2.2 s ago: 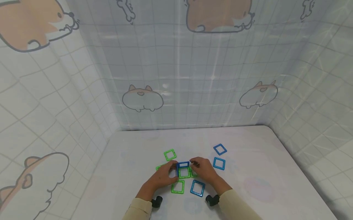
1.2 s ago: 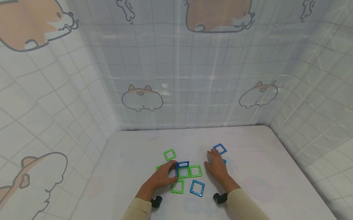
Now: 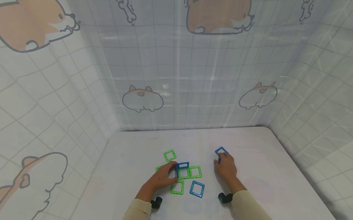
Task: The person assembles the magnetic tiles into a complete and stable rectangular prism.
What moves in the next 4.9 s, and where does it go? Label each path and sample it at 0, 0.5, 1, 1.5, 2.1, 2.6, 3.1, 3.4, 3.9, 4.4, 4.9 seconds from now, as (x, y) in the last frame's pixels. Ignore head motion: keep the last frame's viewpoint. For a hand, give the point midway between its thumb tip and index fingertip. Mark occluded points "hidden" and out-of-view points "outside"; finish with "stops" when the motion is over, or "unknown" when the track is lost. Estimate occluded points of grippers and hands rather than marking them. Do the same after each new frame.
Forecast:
blue and orange square magnetic tile: (222, 152) (216, 156) (215, 155) (218, 154) (216, 155) (207, 159) (202, 161) (200, 162) (198, 163) (196, 163) (195, 163)
right hand: (214, 159) (211, 162) (212, 159) (217, 154) (216, 156) (207, 159) (201, 161) (199, 162) (196, 163) stops

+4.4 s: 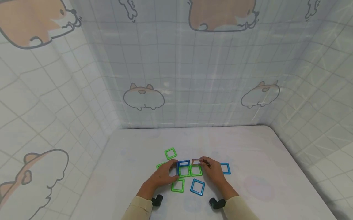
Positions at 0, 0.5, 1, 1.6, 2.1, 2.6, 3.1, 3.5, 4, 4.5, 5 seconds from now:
right hand: (196, 162) (195, 162) (193, 162) (195, 163) (203, 162) (214, 164) (222, 168) (224, 173) (226, 171) (225, 172) (222, 172)

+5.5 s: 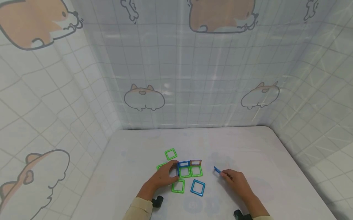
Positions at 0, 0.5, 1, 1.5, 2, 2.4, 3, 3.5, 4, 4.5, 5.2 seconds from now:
blue square magnetic tile: (218, 170) (216, 170) (217, 167) (214, 167) (209, 167) (206, 167) (203, 168) stops
right hand: (217, 176) (212, 177) (213, 176) (209, 175) (204, 174) (201, 175) (199, 176) (198, 177) (198, 179) stops

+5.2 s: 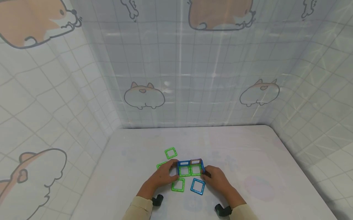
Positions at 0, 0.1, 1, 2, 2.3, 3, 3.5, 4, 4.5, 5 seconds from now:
green square magnetic tile: (160, 166) (160, 166) (160, 166) (163, 168) (164, 168) (165, 166) (165, 163) (162, 162) (164, 163) (168, 167)
left hand: (175, 170) (175, 170) (168, 166) (160, 170) (160, 170) (161, 168) (159, 164) (155, 163) (155, 166) (158, 169)

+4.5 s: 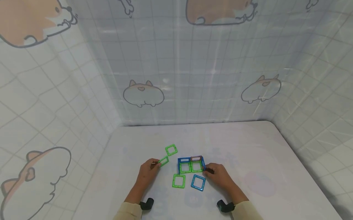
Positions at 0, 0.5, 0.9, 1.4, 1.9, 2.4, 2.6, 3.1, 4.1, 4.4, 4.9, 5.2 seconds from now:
green square magnetic tile: (163, 161) (167, 165) (169, 167) (173, 166) (180, 166) (185, 167) (186, 168) (192, 169) (195, 169) stops
left hand: (155, 164) (157, 166) (160, 168) (164, 167) (170, 167) (176, 169) (178, 169) (183, 171) (187, 171) stops

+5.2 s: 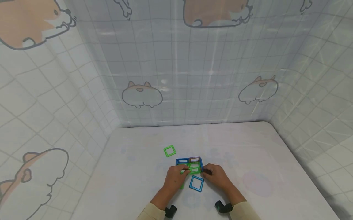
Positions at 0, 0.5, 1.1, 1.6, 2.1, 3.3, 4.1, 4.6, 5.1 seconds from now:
left hand: (186, 171) (187, 172) (187, 171) (185, 174) (186, 185) (189, 198) (188, 194) (188, 194) (182, 194)

